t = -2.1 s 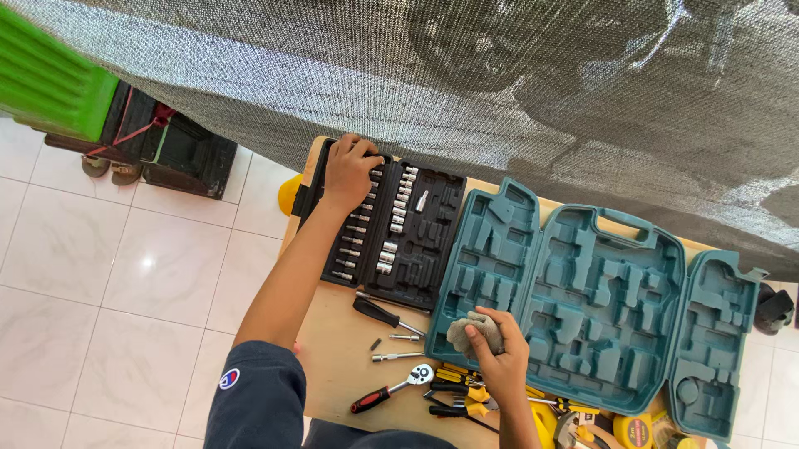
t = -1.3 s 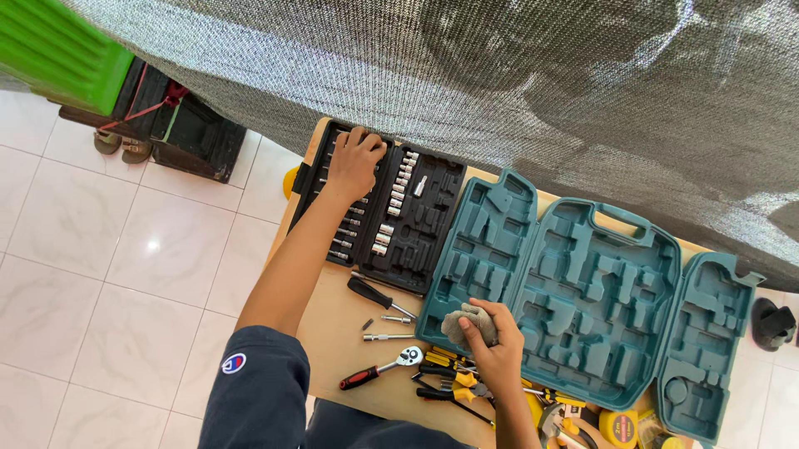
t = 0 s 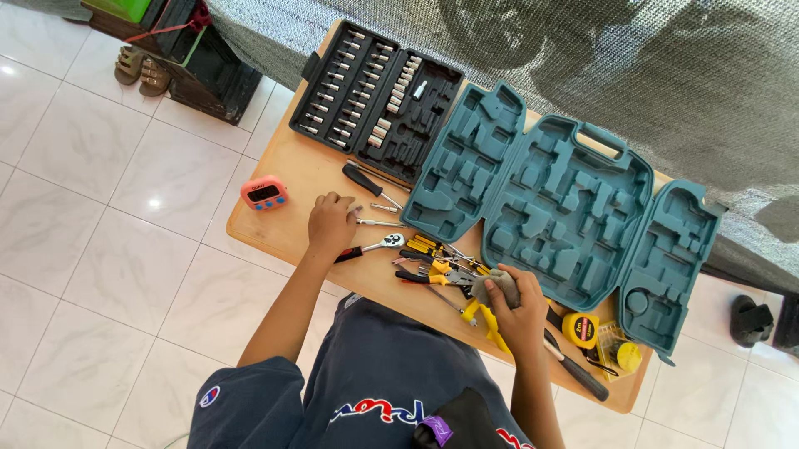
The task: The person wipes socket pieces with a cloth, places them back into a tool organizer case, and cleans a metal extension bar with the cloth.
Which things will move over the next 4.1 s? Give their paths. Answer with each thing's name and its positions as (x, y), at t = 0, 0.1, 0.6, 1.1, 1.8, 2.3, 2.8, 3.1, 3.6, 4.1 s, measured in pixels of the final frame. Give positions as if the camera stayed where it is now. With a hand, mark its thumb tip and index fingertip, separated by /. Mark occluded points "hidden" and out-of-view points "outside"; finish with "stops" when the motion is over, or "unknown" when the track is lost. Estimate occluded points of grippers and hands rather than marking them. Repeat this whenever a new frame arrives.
gray cloth: (494, 289) (495, 292) (508, 298) (510, 299) (523, 294) (507, 304) (539, 313) (522, 306) (500, 324) (506, 338)
small dark socket bit: (357, 208) (364, 213) (406, 240) (473, 283) (498, 289) (495, 292) (493, 295) (489, 298) hidden hidden
left hand: (352, 213)/(356, 199) (358, 209)/(353, 204) (367, 199)/(366, 198) (461, 274)/(467, 267) (488, 296)/(488, 286) (492, 291)/(500, 294) (483, 293)/(480, 292) (484, 296)/(477, 286) (495, 308)/(493, 295) (497, 311)/(499, 307)
right hand: (489, 280)/(502, 267) (488, 285)/(501, 270) (505, 289)/(517, 277) (519, 303)/(527, 270) (514, 290)/(531, 269) (493, 301)/(511, 279) (554, 312)/(554, 288) (533, 292)/(536, 280) (503, 314)/(500, 290) (506, 312)/(503, 304)

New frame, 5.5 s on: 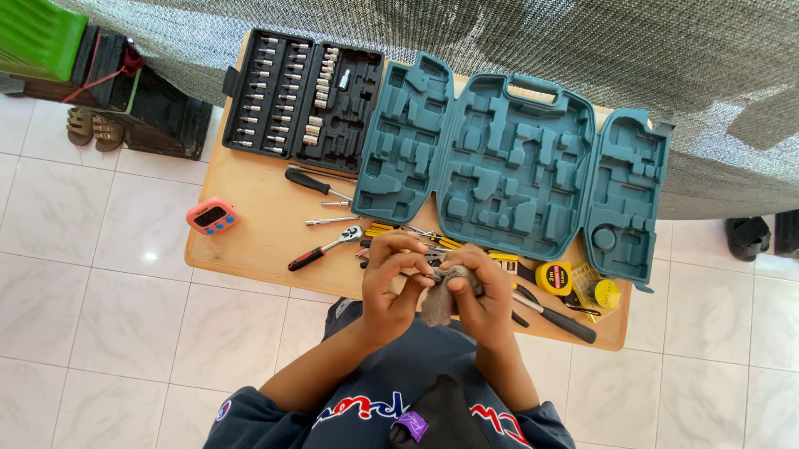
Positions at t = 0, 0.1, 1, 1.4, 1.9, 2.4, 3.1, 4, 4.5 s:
gray cloth: (447, 292) (464, 281) (484, 266) (458, 279) (477, 277) (470, 282) (465, 282) (440, 262) (443, 242)
small dark socket bit: (436, 277) (421, 265) (443, 253) (446, 261) (451, 271) (451, 273) (447, 274) (415, 252) hidden
left hand: (434, 275)/(427, 269) (421, 267)/(416, 261) (426, 260)/(414, 227) (437, 278)/(385, 245) (439, 280)/(387, 218) (437, 278)/(407, 226) (439, 274)/(416, 252) (410, 259)/(395, 245) (319, 195)/(317, 194)
right hand: (447, 281)/(448, 265) (473, 263)/(471, 254) (494, 264)/(496, 238) (448, 270)/(454, 249) (484, 265)/(480, 247) (471, 265)/(468, 253) (463, 260)/(457, 252) (438, 246)/(441, 238) (445, 225)/(448, 220)

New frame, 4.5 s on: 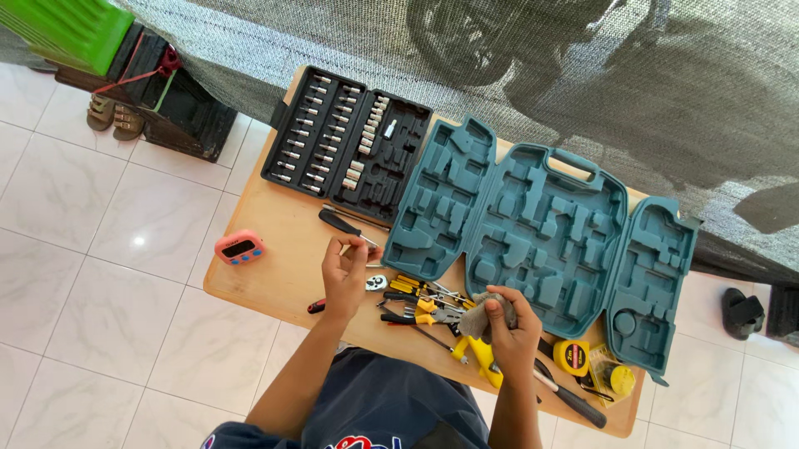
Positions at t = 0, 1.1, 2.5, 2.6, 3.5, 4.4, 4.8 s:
gray cloth: (484, 316) (431, 253) (477, 327) (477, 332) (489, 335) (444, 291) (430, 277)
left hand: (365, 246)/(363, 244) (398, 108)/(407, 105) (355, 274)/(356, 256) (359, 267)/(357, 248) (375, 272)/(376, 255) (381, 264)/(380, 242) (365, 263)/(374, 244)
right hand: (489, 300)/(491, 293) (434, 240)/(439, 234) (474, 313)/(481, 302) (474, 318)/(480, 308) (484, 323)/(490, 316) (437, 292)/(443, 275) (419, 278)/(426, 272)

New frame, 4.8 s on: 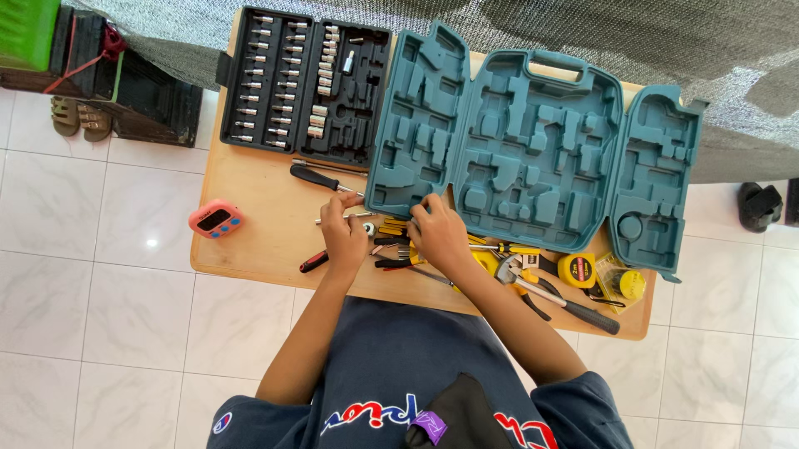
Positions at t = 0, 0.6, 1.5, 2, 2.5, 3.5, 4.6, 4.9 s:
gray cloth: (419, 220) (440, 230) (474, 249) (472, 266) (498, 281) (545, 302) (526, 274) (522, 303)
long chrome extension bar: (345, 217) (345, 217) (333, 226) (387, 243) (466, 267) (501, 277) (481, 269) (477, 276)
left hand: (352, 219)/(355, 197) (334, 202)/(342, 189) (311, 232)/(310, 229) (442, 267)/(444, 258) (454, 271)/(448, 252) (450, 273)/(446, 259) (465, 282)/(454, 261) (466, 283)/(454, 271)
right hand: (409, 222)/(415, 215) (412, 219)/(417, 216) (469, 232)/(489, 226) (469, 280)/(485, 256) (489, 284)/(504, 252) (554, 306)/(559, 273) (527, 248)/(523, 238) (537, 279)/(533, 246)

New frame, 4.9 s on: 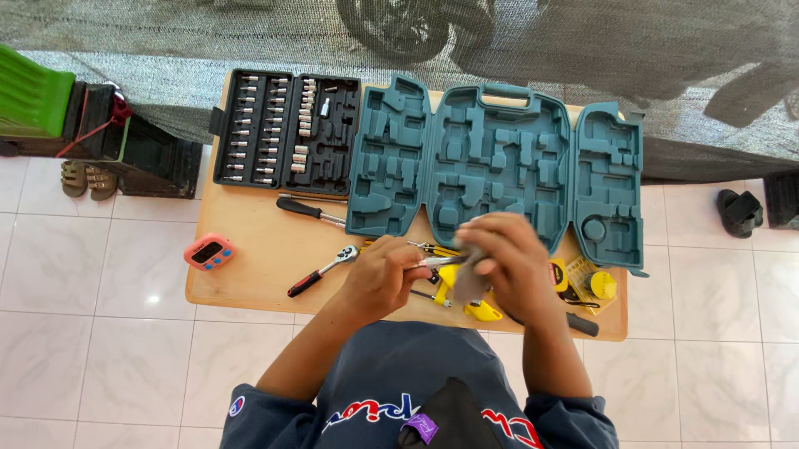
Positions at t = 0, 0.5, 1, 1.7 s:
gray cloth: (471, 274) (475, 266) (425, 268) (426, 282)
long chrome extension bar: (438, 262) (441, 253) (418, 255) (408, 243)
left hand: (431, 271)/(417, 258) (420, 263)/(411, 251) (408, 260)/(409, 251) (414, 247)/(414, 240)
right hand: (479, 250)/(476, 225) (481, 228)/(481, 238) (418, 262)/(429, 243) (432, 260)/(434, 253)

